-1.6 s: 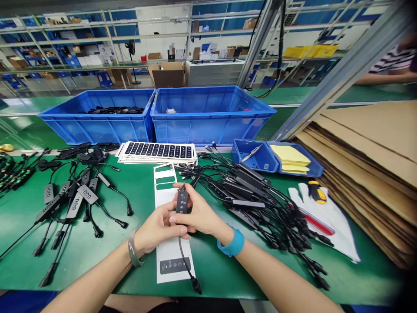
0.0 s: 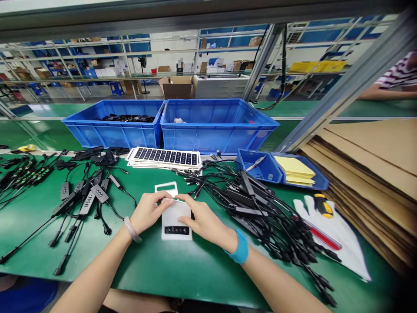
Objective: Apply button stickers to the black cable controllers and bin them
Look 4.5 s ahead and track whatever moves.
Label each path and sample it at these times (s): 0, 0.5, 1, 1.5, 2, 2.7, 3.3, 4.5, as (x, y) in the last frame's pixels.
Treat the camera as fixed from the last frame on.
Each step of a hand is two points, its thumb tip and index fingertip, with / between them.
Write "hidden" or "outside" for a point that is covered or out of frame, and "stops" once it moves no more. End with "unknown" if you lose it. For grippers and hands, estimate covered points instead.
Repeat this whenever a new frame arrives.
white sticker backing sheet: (175, 213) (175, 208) (181, 202) (172, 192) (174, 193) (172, 218) (172, 217) (208, 113)
black button sticker: (177, 230) (177, 219) (177, 209) (176, 194) (174, 197) hidden hidden (158, 175)
left hand: (174, 200)/(175, 203) (176, 200)/(175, 199) (177, 203)/(177, 203) (170, 193)/(171, 186) (164, 190)/(162, 177) (175, 207)/(178, 202) (176, 205)/(178, 202) (155, 185)/(156, 181)
right hand: (179, 218)/(175, 198) (187, 204)/(184, 196) (179, 211)/(178, 213) (187, 199)/(190, 186) (185, 196)/(187, 202) (177, 204)/(178, 203) (176, 203)/(176, 205) (222, 91)/(213, 101)

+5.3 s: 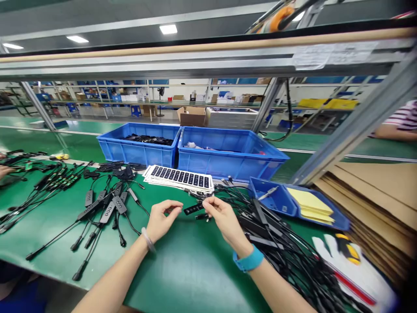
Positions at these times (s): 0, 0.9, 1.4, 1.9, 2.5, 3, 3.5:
black button sticker: (194, 209) (206, 211) (204, 212) (200, 226) stops
black cable controller: (123, 198) (179, 207) (195, 227) (198, 227) stops
left hand: (180, 208)/(184, 206) (186, 215)/(186, 203) (203, 240)/(198, 217) (204, 244)/(201, 221) (204, 244)/(202, 221) (205, 242)/(201, 222) (205, 239)/(202, 222)
right hand: (202, 202)/(204, 207) (216, 204)/(216, 205) (214, 207)/(215, 207) (202, 216)/(201, 215) (202, 216)/(200, 215) (201, 218)/(199, 216) (200, 218)/(205, 205)

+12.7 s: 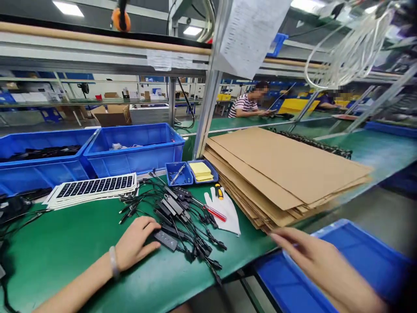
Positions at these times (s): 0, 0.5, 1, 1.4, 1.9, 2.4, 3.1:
bunch of black cable controllers: (164, 239) (155, 244) (157, 243) (154, 243) (152, 243) (154, 244) (141, 246)
left hand: (157, 243)/(159, 230) (145, 248)/(151, 244) (148, 248)/(157, 237) (146, 250)/(156, 238) (146, 232)/(151, 218) (145, 232)/(147, 216) (143, 245)/(144, 244)

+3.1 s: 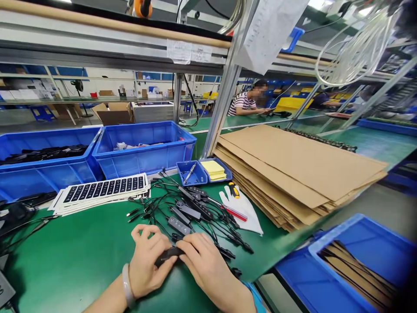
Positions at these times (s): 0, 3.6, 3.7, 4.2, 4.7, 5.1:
bunch of black cable controllers: (169, 255) (165, 307) (169, 304) outside (194, 305) (193, 311)
left hand: (171, 254)/(172, 253) outside/(169, 306) outside/(168, 299) (173, 309)/(166, 312) (157, 293)/(155, 288) (146, 276)/(146, 281)
right hand: (184, 251)/(175, 248) (163, 284)/(168, 303) (171, 269)/(169, 295) (168, 273)/outside (186, 291)/(184, 304) (189, 300)/(180, 311)

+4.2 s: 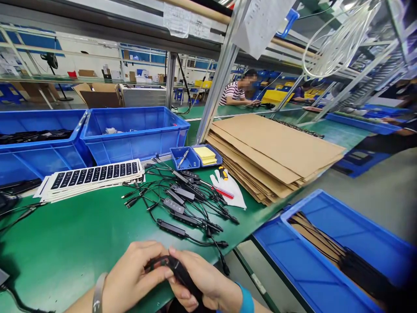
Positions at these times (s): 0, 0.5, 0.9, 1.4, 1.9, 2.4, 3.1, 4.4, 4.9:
bunch of black cable controllers: (180, 274) (192, 265) (192, 269) (172, 239) (176, 237) (174, 237) (174, 233) (177, 230) (175, 223)
left hand: (175, 269)/(167, 273) (159, 259)/(156, 256) (148, 246)/(148, 251) (163, 242)/(166, 234) (170, 246)/(174, 234) (169, 248)/(176, 229) (169, 247)/(176, 226) (173, 244)/(174, 214) unknown
right hand: (168, 243)/(169, 278) (186, 254)/(184, 265) (188, 262)/(180, 271) (182, 246)/(179, 238) (187, 228)/(182, 232) (188, 224)/(179, 219) (191, 218)/(184, 220) (184, 231)/(180, 212) (180, 223)/(178, 207)

